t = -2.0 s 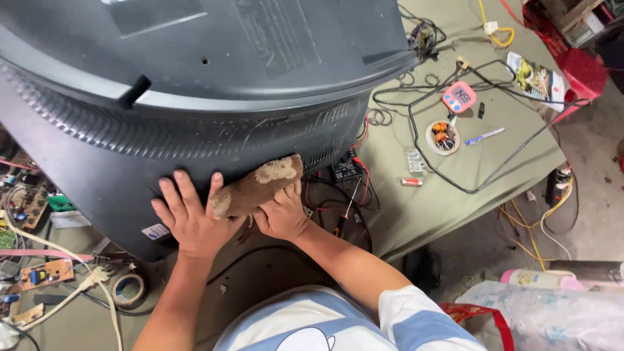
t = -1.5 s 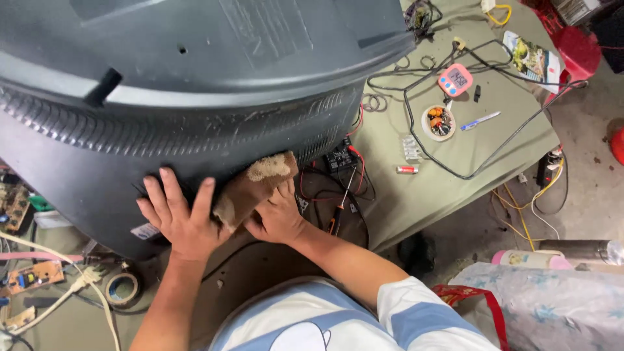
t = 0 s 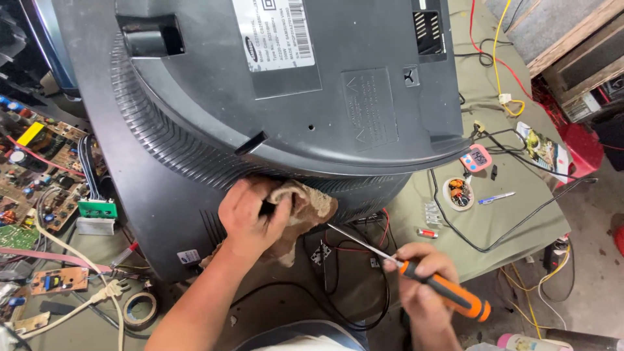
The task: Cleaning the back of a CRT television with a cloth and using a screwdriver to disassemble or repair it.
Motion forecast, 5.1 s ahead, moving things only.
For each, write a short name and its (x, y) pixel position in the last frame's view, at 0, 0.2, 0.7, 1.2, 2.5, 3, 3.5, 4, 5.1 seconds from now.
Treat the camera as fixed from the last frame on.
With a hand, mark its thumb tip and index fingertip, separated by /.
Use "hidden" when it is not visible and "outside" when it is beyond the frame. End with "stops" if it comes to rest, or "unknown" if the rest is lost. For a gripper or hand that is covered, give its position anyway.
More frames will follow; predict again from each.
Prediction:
orange and black screwdriver: (409, 270) (360, 284) (334, 275) (334, 267) (288, 253) (293, 255) (291, 253) (297, 253) (307, 260)
left hand: (285, 191)/(274, 192) (287, 192)/(280, 192) (279, 189)/(269, 189) (285, 195)/(280, 189) (280, 199)/(275, 194) (279, 200)/(273, 193) (278, 199)/(276, 196) (276, 198)/(276, 194) (269, 205)/(271, 202)
right hand: (424, 290)/(420, 273) (355, 307)/(357, 294) (319, 282)/(329, 282) (321, 270)/(318, 265) (264, 264)/(259, 262) (266, 273)/(267, 277) (266, 269)/(266, 268) (271, 279)/(275, 272) (281, 261)/(281, 257)

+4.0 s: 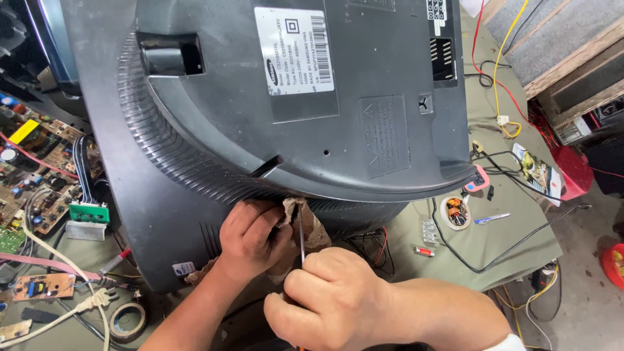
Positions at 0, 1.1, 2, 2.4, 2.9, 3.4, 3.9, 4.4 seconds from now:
brown cleaning cloth: (304, 232) (294, 228) (298, 231) (285, 228) (298, 225) (301, 223) stops
orange and black screwdriver: (302, 278) (312, 283) (294, 292) (284, 273) (277, 264) (280, 265) (284, 270) (285, 267)
left hand: (281, 216)/(281, 212) (273, 223)/(276, 220) (270, 228)/(276, 223) (261, 218)/(263, 207) (266, 217)/(270, 211) stops
right hand: (281, 313)/(282, 302) (290, 292)/(288, 284) (266, 295)/(261, 293) (255, 276)/(263, 277) (249, 272)/(267, 266) (252, 273)/(272, 267) (254, 277)/(280, 277) (260, 268)/(266, 274)

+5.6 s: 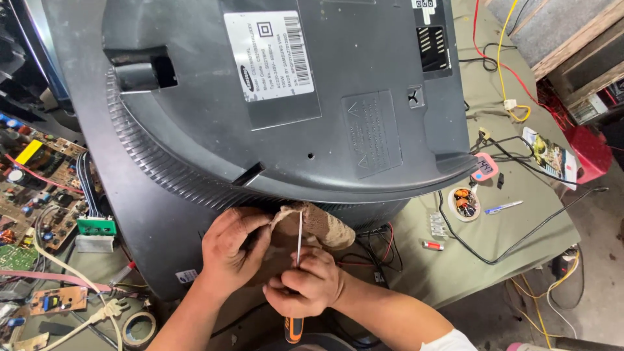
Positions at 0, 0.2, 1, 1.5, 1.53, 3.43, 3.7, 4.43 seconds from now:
brown cleaning cloth: (310, 229) (309, 228) (314, 228) (316, 234) (314, 234) (297, 238) (296, 238) (299, 233)
orange and black screwdriver: (296, 278) (295, 272) (301, 279) (307, 281) (305, 280) (314, 270) (315, 267) (310, 261)
right hand: (274, 279)/(269, 293) (272, 276)/(285, 276) (276, 281)/(271, 296) (277, 283)/(276, 298) (277, 285)/(277, 298) (292, 278)/(287, 285) (292, 277)/(291, 282) (289, 265)/(288, 268)

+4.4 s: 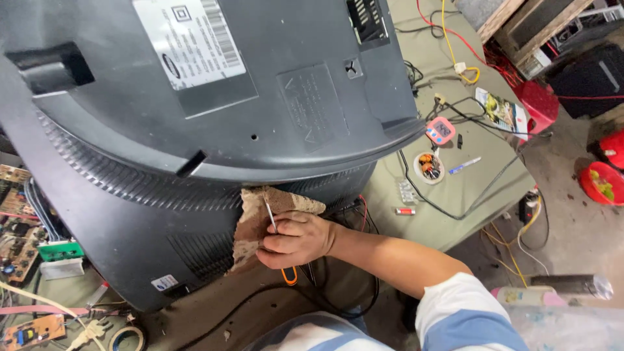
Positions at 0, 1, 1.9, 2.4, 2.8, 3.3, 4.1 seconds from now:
brown cleaning cloth: (265, 219) (278, 208) (274, 208) (278, 209) (281, 216) (278, 222) (275, 221)
orange and black screwdriver: (280, 245) (278, 247) (262, 249) (265, 254) (296, 260) (309, 257) (305, 256)
right hand: (259, 252)/(260, 255) (256, 261)/(255, 257) (241, 261)/(240, 265) (246, 264)/(239, 269) (292, 283)/(279, 271) (301, 264)/(295, 250) (295, 284)/(295, 278)

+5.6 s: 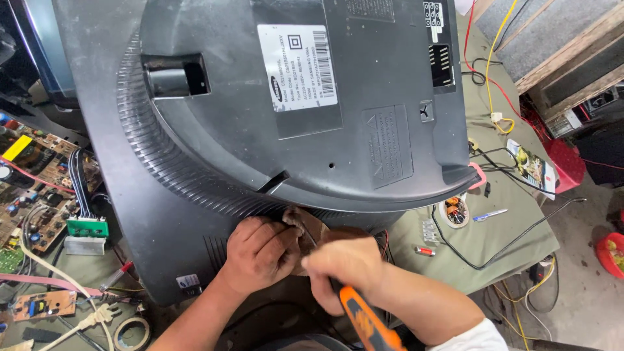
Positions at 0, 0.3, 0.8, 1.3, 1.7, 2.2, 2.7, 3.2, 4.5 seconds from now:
orange and black screwdriver: (336, 281) (355, 276) (357, 287) (357, 263) (349, 252) (316, 289) (313, 289) (299, 290) (302, 279)
right hand: (318, 268)/(305, 264) (328, 266)/(335, 280) (332, 269)/(322, 267) (330, 247)/(323, 245) (327, 241)/(318, 241) (291, 288)/(297, 295) (287, 290)/(288, 298) (276, 290)/(277, 295) (276, 287)/(296, 285)

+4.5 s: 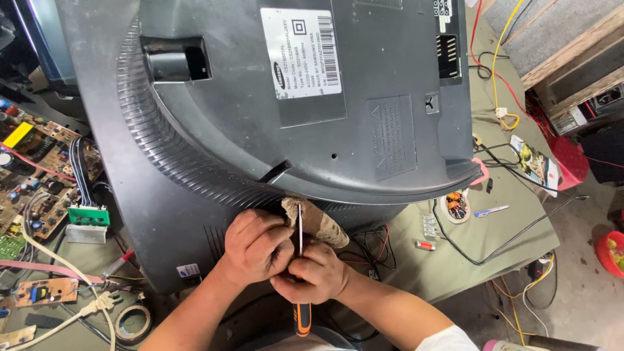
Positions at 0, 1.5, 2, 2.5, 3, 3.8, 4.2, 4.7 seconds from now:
brown cleaning cloth: (315, 224) (299, 269) (312, 276) stops
orange and black screwdriver: (301, 271) (334, 309) (376, 341) (413, 321) (357, 331) (294, 276) (292, 272) (284, 276)
left hand: (282, 233)/(287, 231) (296, 220)/(305, 218) (313, 240)/(317, 227) (311, 244)/(316, 228) (309, 243)/(315, 227) (287, 245)/(299, 220) (277, 245)/(294, 222) (277, 243)/(285, 222)
right hand: (275, 278)/(295, 277) (317, 310)/(312, 306) (359, 339)/(352, 320) (396, 323)/(396, 312) (363, 346)/(349, 321) (291, 291)/(292, 258) (289, 289)/(285, 266) (277, 292)/(280, 275)

